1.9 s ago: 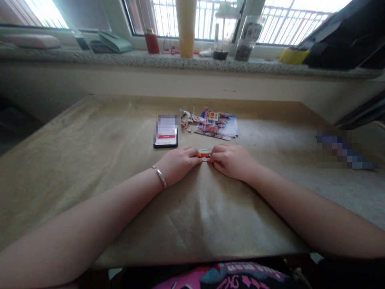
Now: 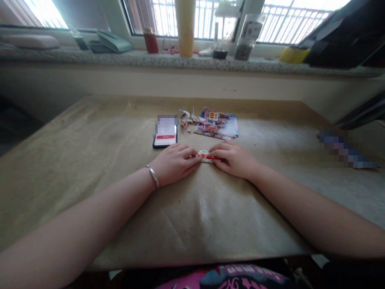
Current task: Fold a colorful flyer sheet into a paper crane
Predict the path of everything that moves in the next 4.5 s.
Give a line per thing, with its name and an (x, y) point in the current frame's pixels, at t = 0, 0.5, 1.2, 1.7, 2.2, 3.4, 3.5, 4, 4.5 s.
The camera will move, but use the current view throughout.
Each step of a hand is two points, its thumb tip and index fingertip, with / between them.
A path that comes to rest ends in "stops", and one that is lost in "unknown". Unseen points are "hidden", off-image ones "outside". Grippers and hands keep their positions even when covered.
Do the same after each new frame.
right hand: (215, 160)/(208, 159) (213, 160)/(209, 157) (217, 159)/(205, 159) (211, 162)/(204, 158) (210, 164)/(206, 162) (208, 162)/(207, 163) (207, 163)/(205, 162) (206, 161)/(207, 162) (209, 158)/(208, 160)

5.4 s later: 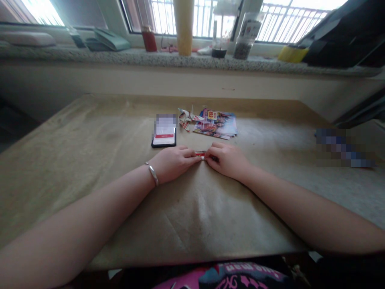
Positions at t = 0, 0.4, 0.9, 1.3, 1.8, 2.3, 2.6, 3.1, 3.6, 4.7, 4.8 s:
left hand: (194, 164)/(202, 160) (198, 165)/(201, 160) (194, 163)/(201, 160) (194, 164)/(201, 160) (195, 163)/(201, 159) (194, 163)/(201, 160) (194, 163)/(199, 160) (190, 162)/(194, 161) (184, 161)/(189, 163) (189, 163)/(193, 164) (191, 163)/(194, 163)
right hand: (207, 158)/(208, 160) (208, 157)/(208, 160) (209, 158)/(209, 160) (208, 158)/(209, 160) (208, 158)/(207, 160) (210, 160)/(208, 162) (211, 160)/(209, 161) (214, 160)/(211, 161) (216, 160)/(213, 162) (206, 157)/(207, 158) (206, 157)/(206, 158)

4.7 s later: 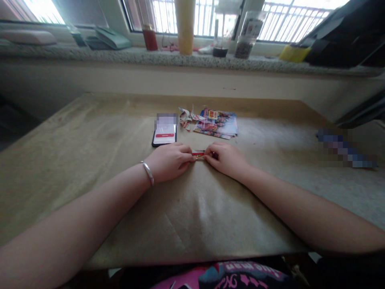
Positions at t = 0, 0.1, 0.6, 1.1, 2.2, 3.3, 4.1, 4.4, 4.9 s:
left hand: (189, 163)/(193, 163) (191, 162)/(194, 163) (191, 164)/(196, 160) (194, 163)/(201, 159) (188, 161)/(193, 161) (200, 157)/(198, 157) (197, 152)/(199, 153) stops
right hand: (206, 157)/(207, 158) (206, 157)/(207, 157) (206, 159)/(205, 160) (208, 159)/(204, 161) (218, 161)/(218, 163) (207, 156)/(207, 157) (207, 150)/(205, 152) (207, 151)/(206, 153) (206, 154)/(205, 153)

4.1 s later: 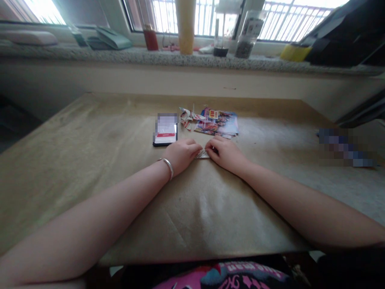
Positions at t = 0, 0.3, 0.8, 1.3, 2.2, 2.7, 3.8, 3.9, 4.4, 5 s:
left hand: (198, 151)/(200, 152) (199, 151)/(199, 153) (198, 153)/(199, 152) (198, 154)/(199, 153) (199, 157)/(196, 158) (199, 157)/(194, 160) (195, 156)/(191, 159) (194, 157)/(190, 159) (195, 157)/(191, 160) (193, 155)/(197, 157)
right hand: (208, 149)/(206, 152) (208, 150)/(207, 152) (207, 153)/(206, 152) (209, 155)/(208, 155) (207, 157)/(209, 159) (215, 158)/(215, 160) (219, 156)/(218, 157) (219, 155)/(218, 158) (208, 161)/(207, 158) (212, 154)/(210, 155)

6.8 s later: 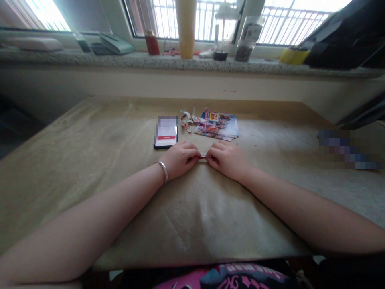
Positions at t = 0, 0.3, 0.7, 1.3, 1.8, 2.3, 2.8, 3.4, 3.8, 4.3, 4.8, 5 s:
left hand: (197, 157)/(200, 159) (198, 161)/(201, 161) (199, 162)/(203, 160) (200, 165)/(202, 167) (199, 166)/(206, 160) (202, 168)/(208, 159) (202, 169)/(209, 159) (203, 169)/(210, 162) (203, 170)/(210, 161) (202, 169)/(203, 163) (202, 167)/(202, 162) (202, 165)/(203, 161)
right hand: (208, 157)/(209, 159) (209, 158)/(210, 161) (208, 164)/(210, 164) (211, 159)/(211, 158) (212, 158)/(212, 159) (213, 158)/(208, 157) (213, 155)/(206, 154) (211, 154)/(205, 145) (214, 156)/(205, 154) (213, 161)/(208, 159) (211, 168)/(209, 166) (210, 165)/(208, 164)

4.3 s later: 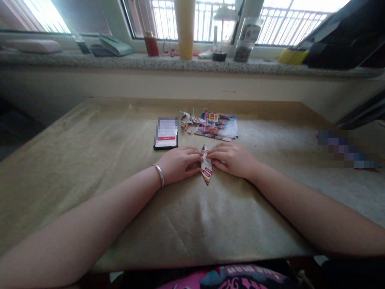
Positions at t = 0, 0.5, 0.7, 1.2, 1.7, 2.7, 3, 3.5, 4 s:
left hand: (202, 170)/(203, 163) (202, 168)/(202, 163) (202, 166)/(203, 162) (200, 167)/(202, 165) (201, 168)/(202, 165) (202, 163)/(199, 162) stops

